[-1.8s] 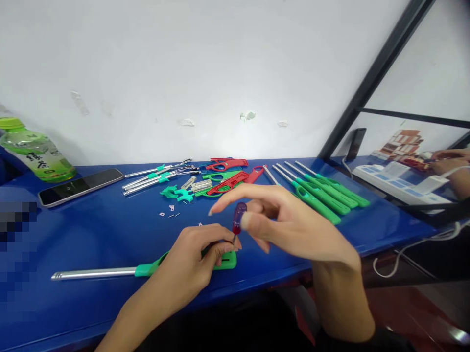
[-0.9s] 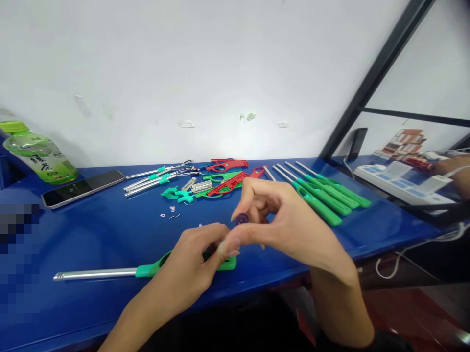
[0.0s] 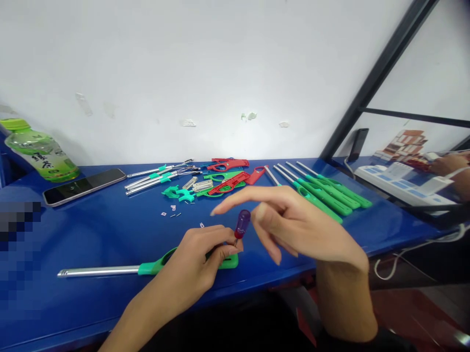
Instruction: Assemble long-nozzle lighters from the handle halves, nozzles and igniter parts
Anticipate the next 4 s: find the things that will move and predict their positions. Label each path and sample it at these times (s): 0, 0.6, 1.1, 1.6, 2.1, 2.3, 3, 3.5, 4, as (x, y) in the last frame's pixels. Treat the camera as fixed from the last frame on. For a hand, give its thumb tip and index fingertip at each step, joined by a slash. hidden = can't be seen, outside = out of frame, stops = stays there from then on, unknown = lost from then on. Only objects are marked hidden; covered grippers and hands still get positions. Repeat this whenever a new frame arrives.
assembled green long-nozzle lighter: (154, 266) (158, 264) (152, 267) (162, 263) (159, 232) (159, 229) hidden hidden hidden
small purple-handled screwdriver: (240, 230) (241, 221) (252, 207) (237, 209) (232, 212) stops
left hand: (234, 243)/(240, 262) (233, 243)/(244, 255) (215, 239)/(234, 234) (171, 268)/(190, 249) (171, 234)/(184, 225) (147, 224)/(167, 229) (147, 220)/(183, 212) (152, 218)/(182, 183) (162, 225)/(191, 205)
right hand: (232, 217)/(222, 221) (210, 234)/(251, 219) (251, 180)/(267, 192) (248, 214)/(251, 211) (230, 201)/(231, 212) (219, 205)/(215, 234) (205, 227)/(184, 189) (200, 214)/(203, 180) (227, 201)/(232, 159)

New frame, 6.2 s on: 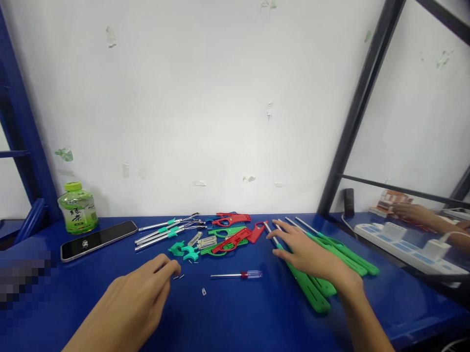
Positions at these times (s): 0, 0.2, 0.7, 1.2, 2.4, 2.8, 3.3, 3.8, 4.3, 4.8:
red handle half: (232, 241) (232, 241) (231, 240) (248, 224) stops
green handle half: (222, 248) (222, 248) (222, 248) (222, 248) (222, 248) (225, 254) (224, 251) (233, 227) (234, 230) (239, 233)
right hand: (275, 248)/(268, 239) (255, 238)/(243, 230) (242, 237)/(237, 235) (247, 232)/(245, 223) (236, 244)/(224, 239) (236, 260)/(233, 247) (235, 254)/(235, 252) (238, 235)/(239, 236) (237, 233)/(237, 230) (251, 238)/(247, 242)

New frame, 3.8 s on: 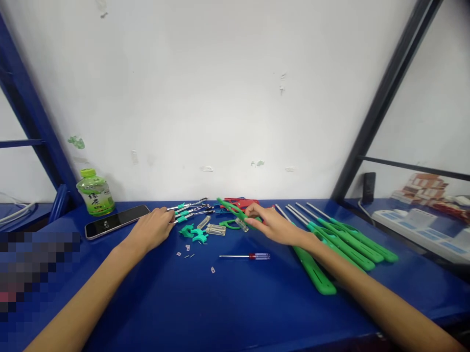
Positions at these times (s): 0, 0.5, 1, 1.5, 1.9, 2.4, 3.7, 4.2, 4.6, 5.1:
green handle half: (239, 212) (241, 215) (246, 219) (239, 322) (241, 315) (242, 314) (243, 303) stops
metal nozzle with teal collar and wires: (175, 214) (176, 213) (166, 214) (150, 321) (160, 336) (161, 335) (150, 343) (152, 351) (153, 351) (156, 351)
left hand: (177, 228)/(175, 218) (179, 222)/(175, 212) (161, 221)/(160, 221) (146, 331)/(147, 321) (151, 342)/(164, 331) (159, 345)/(169, 322) (183, 323)/(194, 324) (184, 333)/(198, 329) (187, 332)/(200, 332) (191, 334)/(203, 329)
right hand: (246, 220)/(247, 221) (245, 218)/(245, 215) (259, 224)/(255, 227) (261, 324)/(249, 301) (262, 322)/(250, 299) (261, 321)/(252, 309) outside/(202, 324) (210, 328)/(208, 332) (212, 334)/(210, 339) (212, 336)/(214, 343)

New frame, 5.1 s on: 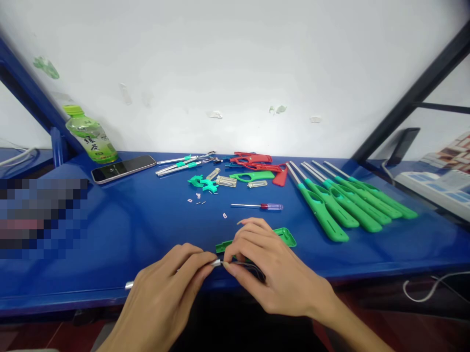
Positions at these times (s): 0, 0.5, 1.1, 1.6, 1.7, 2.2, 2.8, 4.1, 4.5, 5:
metal nozzle with teal collar and wires: (175, 273) (174, 272) (176, 270) (173, 265) (171, 264) (172, 270) (170, 275) (181, 257) (185, 252) (185, 256)
left hand: (207, 263)/(217, 259) (206, 262)/(217, 258) (207, 264)/(216, 256) (198, 265)/(211, 263) (195, 267)/(209, 268) (191, 273)/(208, 274) (192, 277)/(213, 275) (208, 255)/(217, 245) (214, 248)/(224, 245) (214, 248)/(225, 243)
right hand: (226, 265)/(228, 270) (224, 266)/(222, 264) (228, 265)/(226, 270) (225, 270)/(221, 267) (224, 272)/(221, 268) (226, 269)/(222, 269) (226, 266)/(225, 271) (238, 250)/(231, 249) (242, 243)/(232, 245) (242, 244)/(233, 246)

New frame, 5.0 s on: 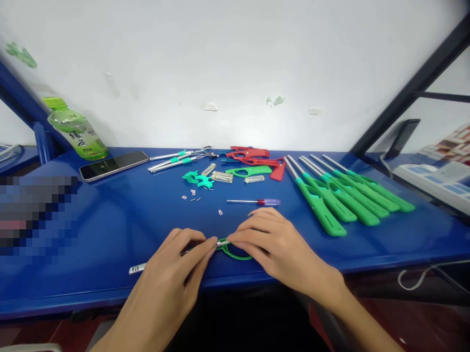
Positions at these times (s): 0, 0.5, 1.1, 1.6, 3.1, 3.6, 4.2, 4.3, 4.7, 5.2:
metal nozzle with teal collar and wires: (178, 255) (182, 249) (175, 248) (173, 245) (174, 241) (171, 243) (178, 236) stops
teal plastic trigger: (204, 182) (204, 182) (204, 182) (204, 182) (237, 252) (247, 274) (233, 252) (232, 250) (234, 253) (238, 256)
left hand: (208, 247)/(220, 241) (209, 243)/(222, 238) (204, 244)/(216, 238) (201, 239)/(212, 230) (218, 245)/(225, 254) (225, 265)/(239, 272) (205, 253)/(222, 250) (202, 254)/(221, 250) (210, 250)/(224, 249) (218, 253)/(229, 253)
right hand: (238, 242)/(228, 243) (239, 242)/(230, 242) (265, 245)/(261, 234) (256, 246)/(253, 248) (255, 246)/(249, 248) stops

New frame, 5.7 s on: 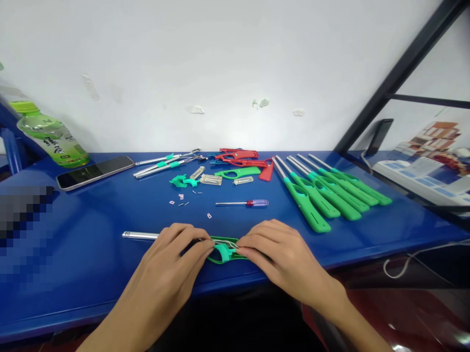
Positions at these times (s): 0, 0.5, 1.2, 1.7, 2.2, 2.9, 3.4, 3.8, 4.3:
metal nozzle with teal collar and wires: (167, 238) (165, 240) (162, 243) (162, 243) (161, 244) stops
teal plastic trigger: (224, 251) (224, 250) (220, 241) (216, 253) (217, 253) (219, 254) stops
left hand: (204, 249)/(217, 247) (207, 248)/(217, 247) (203, 242)/(211, 240) (188, 257)/(202, 252) (184, 257)/(206, 250) (193, 250)/(208, 252) (199, 249)/(208, 253) (200, 250)/(210, 253) (191, 252)/(212, 252)

